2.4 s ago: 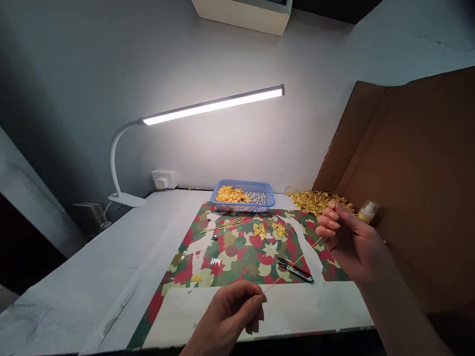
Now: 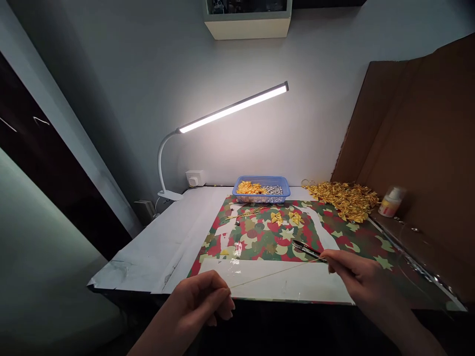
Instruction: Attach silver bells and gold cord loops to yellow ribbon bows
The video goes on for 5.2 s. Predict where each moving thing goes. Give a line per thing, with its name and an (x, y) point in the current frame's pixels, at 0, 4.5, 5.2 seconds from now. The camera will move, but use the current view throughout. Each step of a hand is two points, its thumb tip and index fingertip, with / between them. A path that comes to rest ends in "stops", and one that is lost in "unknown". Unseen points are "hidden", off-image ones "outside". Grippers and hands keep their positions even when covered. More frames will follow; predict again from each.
thin gold cord: (275, 273) (293, 301) hidden
left hand: (234, 287)/(229, 309) (233, 309)/(240, 318) (275, 218)/(271, 213)
right hand: (330, 259)/(319, 260) (339, 257)/(341, 267) unknown

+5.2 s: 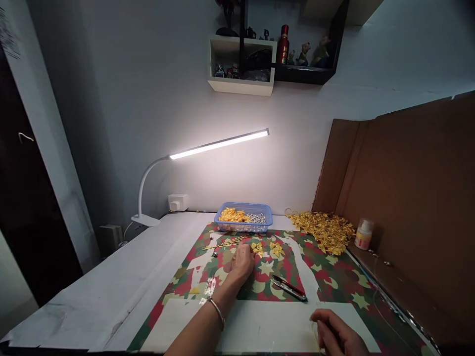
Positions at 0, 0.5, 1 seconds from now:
yellow ribbon bow: (257, 249) (225, 332) outside
left hand: (259, 250)/(255, 244) (214, 335)/(214, 353) unknown

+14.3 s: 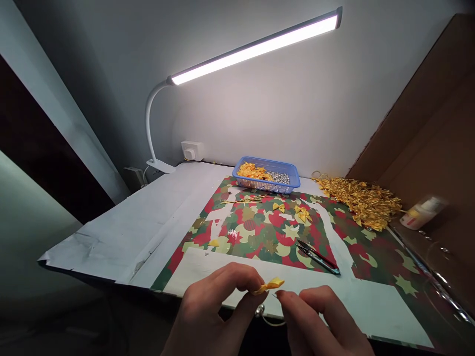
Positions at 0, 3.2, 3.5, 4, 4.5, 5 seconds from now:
thin gold cord: (273, 324) hidden hidden (256, 353) (284, 293) (288, 273)
yellow ribbon bow: (269, 287) hidden hidden (278, 323) (274, 324) (264, 315)
silver bell: (260, 311) hidden hidden hidden hidden outside

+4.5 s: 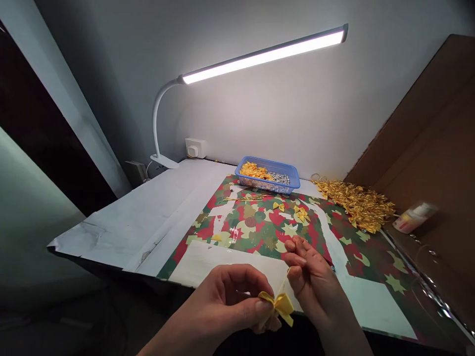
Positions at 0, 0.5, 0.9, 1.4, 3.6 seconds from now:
thin gold cord: (285, 281) (289, 264) (279, 257) (285, 249) (274, 305)
yellow ribbon bow: (277, 305) (268, 298) (260, 283) (258, 283) (254, 291)
silver bell: hidden (253, 339) (253, 323) (253, 302) (252, 313)
left hand: (281, 304)/(276, 305) (274, 292)/(264, 296) (264, 282)/(256, 284) (263, 283)/(255, 284) (258, 290)/(252, 296)
right hand: (296, 248)/(295, 243) (319, 224)/(320, 225) (316, 225)/(321, 220) (325, 213)/(329, 204) unknown

